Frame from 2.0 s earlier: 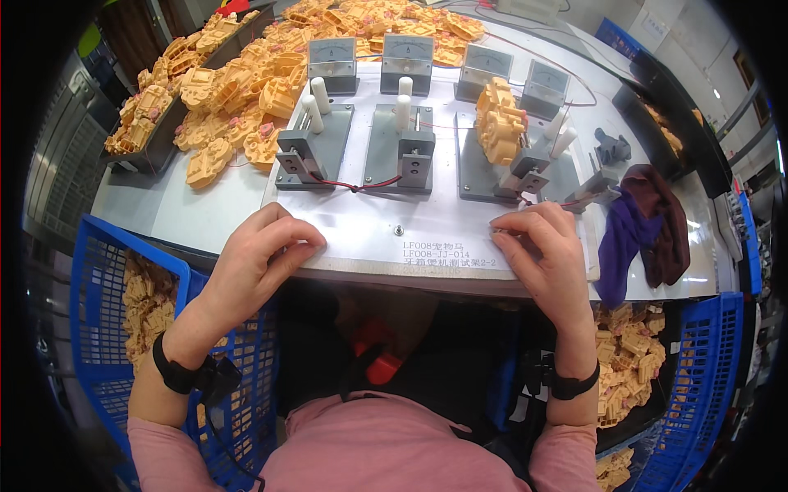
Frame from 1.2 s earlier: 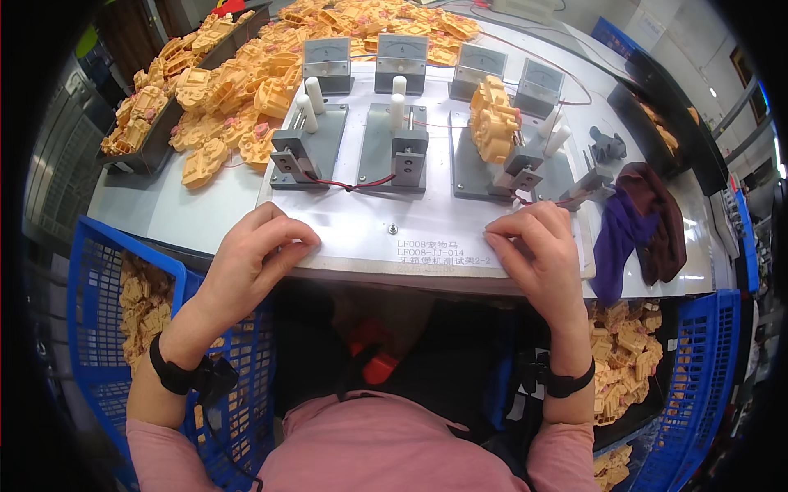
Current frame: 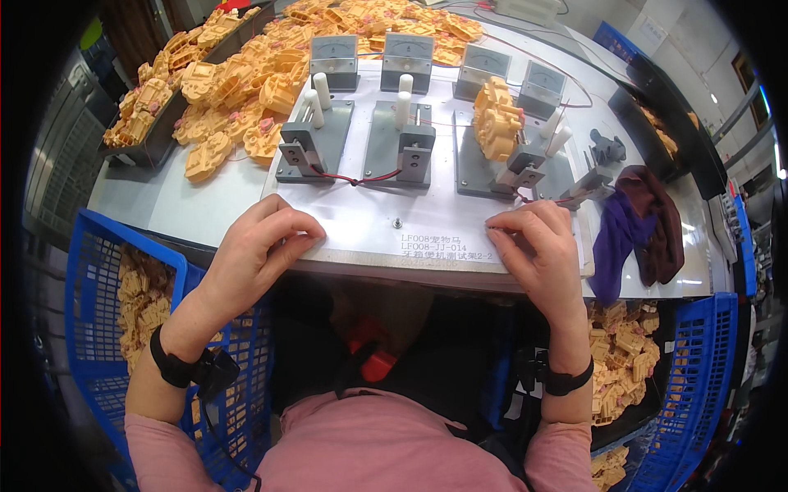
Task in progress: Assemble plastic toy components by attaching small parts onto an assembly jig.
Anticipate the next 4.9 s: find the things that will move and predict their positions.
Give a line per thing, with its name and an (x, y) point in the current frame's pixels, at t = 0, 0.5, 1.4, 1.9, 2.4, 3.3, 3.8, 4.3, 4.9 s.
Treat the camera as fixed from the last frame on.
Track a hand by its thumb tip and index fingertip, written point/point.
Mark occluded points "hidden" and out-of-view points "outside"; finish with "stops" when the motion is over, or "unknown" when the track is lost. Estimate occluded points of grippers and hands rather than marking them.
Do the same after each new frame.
yellow plastic toy gearbox: (496, 118) (496, 118) (496, 118) (496, 118) (496, 118) (683, 316) hidden hidden hidden
yellow plastic toy gearbox: hidden hidden hidden hidden hidden hidden hidden (199, 334) (94, 279)
right hand: (495, 233)/(499, 227) (498, 234)/(501, 225) (496, 233)/(502, 227) (495, 226)/(501, 224) (502, 190)/(525, 158) (687, 293)/(688, 281) (707, 252)/(706, 243) (727, 266)/(725, 262) (408, 173)/(404, 137)

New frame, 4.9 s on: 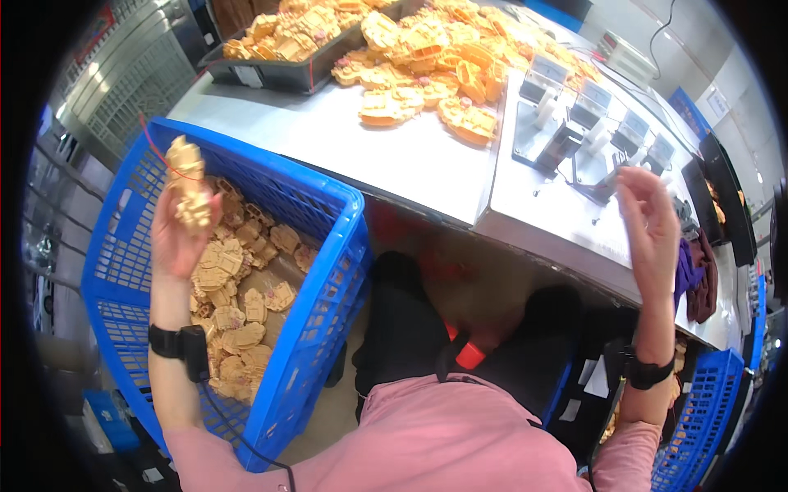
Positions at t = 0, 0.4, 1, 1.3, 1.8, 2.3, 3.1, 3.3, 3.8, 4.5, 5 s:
yellow plastic toy gearbox: (187, 182) (433, 114) (476, 106) (484, 111) (473, 99) (544, 83) (528, 106) (553, 113) stops
left hand: (176, 188)/(202, 163) (404, 78)/(448, 90) (428, 77)/(476, 94) (451, 82)/(476, 103) (444, 73)/(465, 88) (554, 87)/(521, 54) (561, 104)/(534, 76) (573, 110)/(554, 81) (226, 228)/(220, 215) (299, 364)/(281, 342) (291, 351)/(284, 338)
right hand: (624, 193)/(626, 170) (558, 167)/(571, 137) (550, 176)/(567, 139) (549, 178)/(567, 139) (543, 176)/(560, 136) (560, 170)/(563, 146) (535, 181)/(548, 149) (546, 185)/(559, 153) (584, 181)/(585, 172) (606, 179)/(608, 165) (589, 194)/(591, 184)

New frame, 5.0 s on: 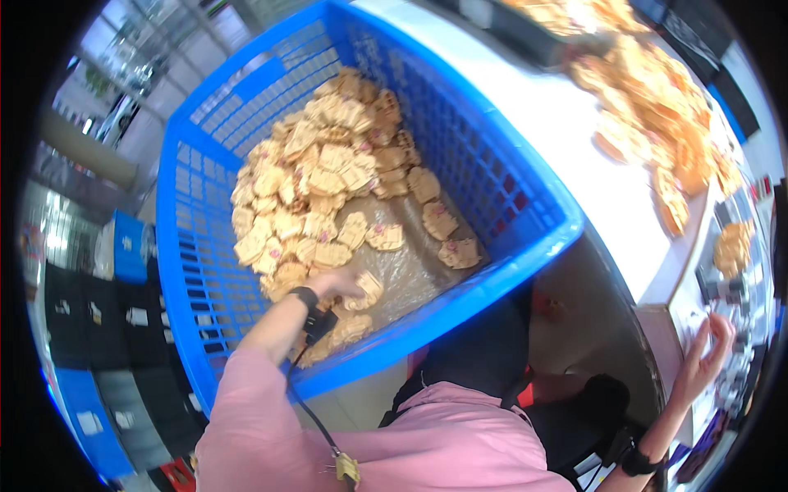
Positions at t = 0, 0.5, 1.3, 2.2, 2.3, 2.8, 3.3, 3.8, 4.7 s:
yellow plastic toy gearbox: (362, 290) (534, 111) (756, 243) (750, 274) (744, 281) (740, 305) stops
yellow plastic toy gearbox: hidden hidden hidden hidden hidden hidden (319, 286) (325, 283) (735, 288)
left hand: (358, 293)/(356, 276) (506, 51)/(553, 98) (761, 207)/(746, 223) (747, 295)/(755, 241) (743, 309)/(749, 249) (749, 219)/(741, 167) (312, 269)/(303, 253) (310, 308)/(311, 293) (743, 283)/(729, 254)
right hand: (706, 326)/(712, 319) (712, 356)/(717, 354) (717, 340)/(734, 326) (716, 354)/(729, 340) (717, 354)/(729, 340) (715, 342)/(726, 333) (741, 355)/(748, 348) (747, 353)/(752, 354) (686, 381)/(725, 367)

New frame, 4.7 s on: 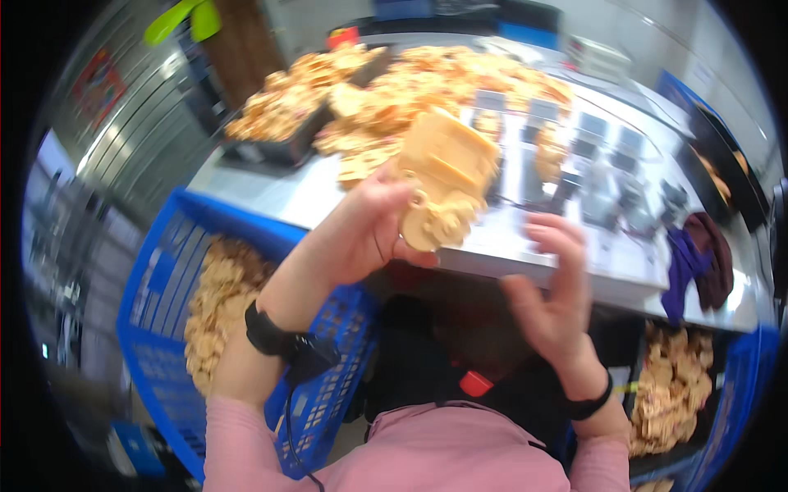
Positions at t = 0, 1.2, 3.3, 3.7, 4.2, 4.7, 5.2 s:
yellow plastic toy gearbox: (443, 178) (592, 140) (610, 174) stops
yellow plastic toy gearbox: hidden hidden (281, 374) (288, 368) (239, 319) (396, 220) (411, 215)
left hand: (408, 176)/(440, 161) (567, 147)/(590, 115) (280, 389)/(277, 374) (294, 379)/(282, 361) (222, 322)/(237, 323) (389, 248)/(392, 214) (454, 231)/(460, 204)
right hand: (505, 273)/(531, 225) (620, 214)/(627, 198) (679, 188)/(688, 180) (699, 189)/(704, 185) (672, 214)/(679, 201) (656, 224)/(669, 206) (620, 228)/(623, 220)

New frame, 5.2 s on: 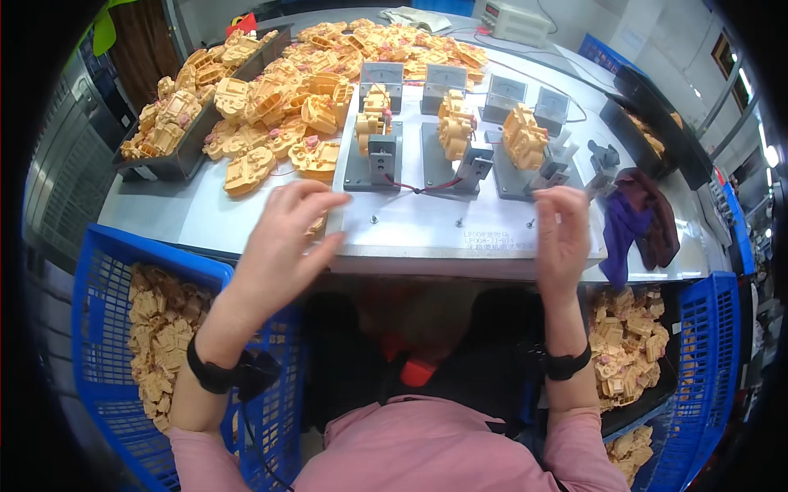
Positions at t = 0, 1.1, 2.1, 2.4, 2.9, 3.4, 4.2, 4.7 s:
left hand: (339, 234)/(341, 202) (374, 233)/(368, 222) (376, 227)/(371, 216) (376, 226)/(372, 215) (377, 224)/(370, 214) (378, 225)/(372, 215) (379, 225)/(373, 217) (369, 224)/(366, 215)
right hand: (540, 201)/(542, 192) (546, 225)/(543, 217) (447, 128)/(476, 93) (451, 130)/(476, 96) (473, 223)/(477, 212) (473, 217)/(479, 214) (552, 237)/(554, 224) (540, 235)/(541, 225)

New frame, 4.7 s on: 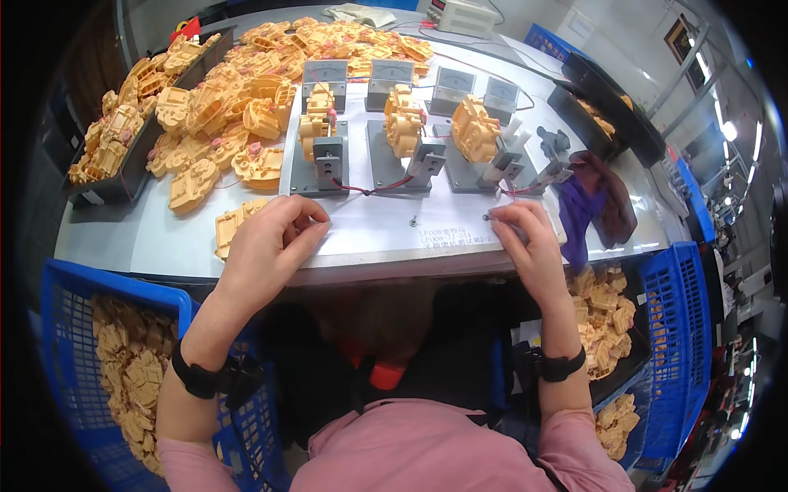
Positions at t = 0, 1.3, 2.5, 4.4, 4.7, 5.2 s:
right hand: (498, 225)/(498, 215) (444, 230)/(445, 214) (420, 225)/(425, 204) (423, 225)/(429, 217) stops

